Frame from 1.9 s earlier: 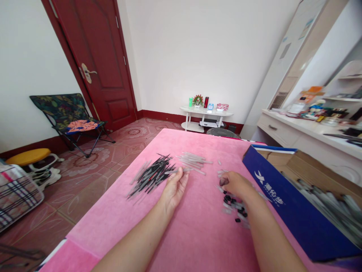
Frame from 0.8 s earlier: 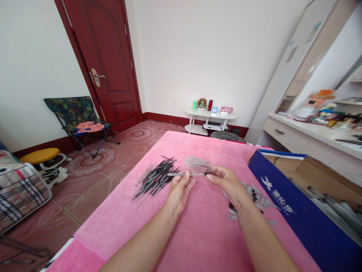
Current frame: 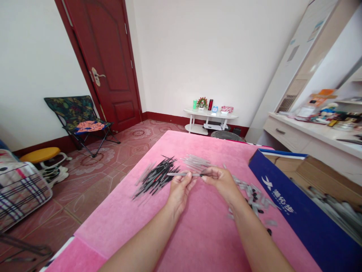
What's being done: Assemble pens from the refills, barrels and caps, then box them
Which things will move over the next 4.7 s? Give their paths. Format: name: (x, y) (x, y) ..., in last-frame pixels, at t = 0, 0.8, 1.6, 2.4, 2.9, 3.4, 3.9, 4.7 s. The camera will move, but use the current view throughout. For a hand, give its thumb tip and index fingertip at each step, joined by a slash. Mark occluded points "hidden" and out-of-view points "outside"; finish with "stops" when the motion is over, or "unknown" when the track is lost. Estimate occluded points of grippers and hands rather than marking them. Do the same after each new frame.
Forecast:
translucent pen barrel: (184, 175) (185, 174) (184, 174) (190, 177) (192, 176) (200, 178) (205, 182) (207, 184)
black pen end plug: (201, 175) (202, 176) (202, 177) (201, 184) hidden hidden hidden hidden
clear pen cap: hidden hidden hidden hidden (238, 187) (227, 169) (224, 177) (222, 180)
left hand: (191, 174)/(190, 173) (192, 175)/(190, 173) (191, 175)/(191, 173) (193, 176)/(192, 169) (194, 175)/(198, 177) (200, 181)/(203, 177) (203, 185)/(207, 182) (204, 187)/(208, 183)
right hand: (202, 177)/(202, 174) (203, 172)/(203, 182) (203, 173)/(203, 183) (214, 178)/(216, 184) (242, 195)/(237, 191) (225, 171)/(222, 166) (223, 176)/(220, 174) (221, 179)/(219, 178)

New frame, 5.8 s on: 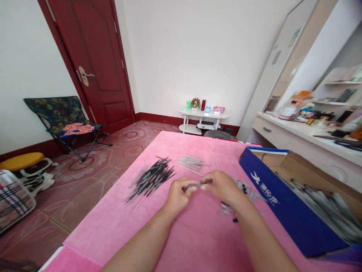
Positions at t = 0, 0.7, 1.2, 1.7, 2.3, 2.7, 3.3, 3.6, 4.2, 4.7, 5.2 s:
translucent pen barrel: hidden hidden hidden (186, 171) (139, 157) (143, 157) (171, 168) (172, 168) (175, 171) stops
left hand: (196, 188)/(200, 187) (196, 182)/(201, 183) (187, 176)/(191, 180) (184, 175)/(185, 173) (147, 153)/(151, 154) (149, 154)/(152, 154) (175, 165)/(175, 165) (176, 165)/(176, 166) (178, 169)/(178, 169) stops

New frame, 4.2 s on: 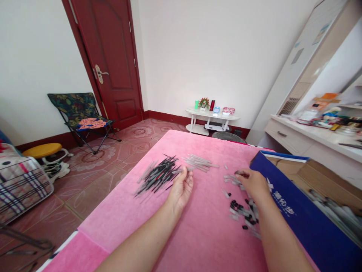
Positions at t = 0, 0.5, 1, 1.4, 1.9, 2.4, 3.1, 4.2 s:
black pen end plug: hidden (225, 195) (227, 191) (212, 173) (205, 175) (204, 175) (205, 173) (202, 175)
left hand: (187, 169)/(187, 168) (186, 170)/(186, 170) (187, 171)/(187, 171) (190, 172)/(190, 174) (192, 172)/(192, 174) stops
right hand: (236, 175)/(235, 175) (227, 195)/(230, 195) (231, 195)/(229, 193) (214, 175)/(211, 174) (207, 177)/(205, 175) (207, 176)/(206, 176) (206, 172)/(205, 179) (204, 172)/(206, 184)

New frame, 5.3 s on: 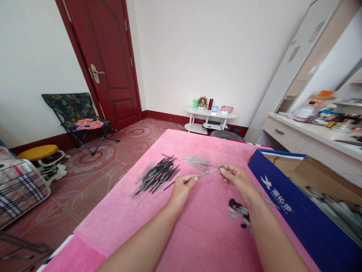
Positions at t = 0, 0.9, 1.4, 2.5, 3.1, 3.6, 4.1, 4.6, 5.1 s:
translucent pen barrel: (204, 175) (202, 180) (203, 184) hidden hidden hidden hidden hidden hidden
clear pen cap: (222, 170) (214, 176) (212, 182) hidden hidden hidden hidden hidden hidden
translucent pen barrel: hidden hidden hidden hidden (197, 167) (166, 157) (154, 154) (180, 166) (185, 170)
black pen refill: (169, 186) (169, 186) (169, 186) (169, 186) (169, 186) (169, 186) (173, 179) (206, 158) (194, 165)
left hand: (198, 178)/(200, 176) (200, 184)/(203, 181) (203, 186)/(205, 186) (198, 178)/(201, 181) (195, 175)/(197, 179) (167, 157)/(171, 159) (160, 153)/(163, 153) (182, 165)/(182, 167) (186, 170)/(186, 170)
right hand: (221, 169)/(222, 174) (212, 173)/(216, 180) (208, 183)/(210, 188) (256, 183)/(256, 186) (204, 172)/(204, 171) (183, 181)/(181, 175) (186, 180)/(182, 179) (209, 160)/(210, 158) (200, 166)/(199, 163)

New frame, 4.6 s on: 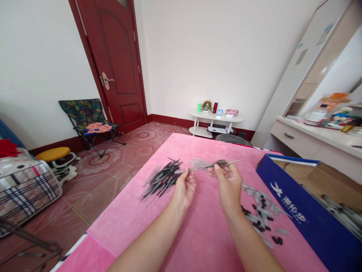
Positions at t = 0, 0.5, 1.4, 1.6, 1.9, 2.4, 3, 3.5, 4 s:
translucent pen barrel: (187, 171) (192, 175) (191, 176) (192, 176) (193, 176) stops
black pen refill: (218, 165) (205, 171) hidden hidden hidden hidden hidden hidden hidden
black pen end plug: hidden hidden hidden (238, 203) (224, 182) (215, 180) (214, 181) (212, 181) (210, 183)
left hand: (188, 169)/(189, 171) (193, 174)/(193, 175) (191, 176)/(192, 176) (192, 176)/(193, 176) (195, 176)/(196, 176) (199, 177)/(201, 177) stops
right hand: (217, 165)/(218, 163) (207, 171)/(206, 167) (246, 209)/(242, 207) (248, 208)/(242, 208) (227, 186)/(226, 185) (218, 182)/(216, 180) (218, 182)/(215, 181) (215, 182)/(214, 184) (212, 178)/(213, 188)

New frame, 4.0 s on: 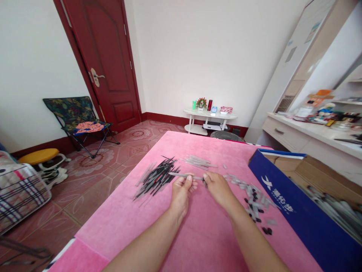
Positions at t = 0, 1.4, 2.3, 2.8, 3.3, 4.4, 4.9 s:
translucent pen barrel: (186, 176) (186, 175) (189, 179) (197, 175) (203, 181) (206, 181) (208, 173)
black pen end plug: (203, 179) (201, 177) (198, 186) (195, 188) (193, 189) hidden hidden
clear pen cap: hidden hidden hidden (226, 179) (230, 168) (217, 174) (215, 163)
left hand: (192, 176)/(193, 175) (190, 175)/(192, 175) (188, 173)/(192, 177) (196, 178)/(202, 180) (205, 185)/(209, 186) (197, 191)/(205, 185) (199, 180)/(205, 189)
right hand: (205, 175)/(207, 184) (202, 174)/(203, 183) (217, 172)/(217, 179) (229, 181)/(223, 177) (227, 167)/(227, 166) (213, 173)/(217, 176) (211, 165)/(211, 162)

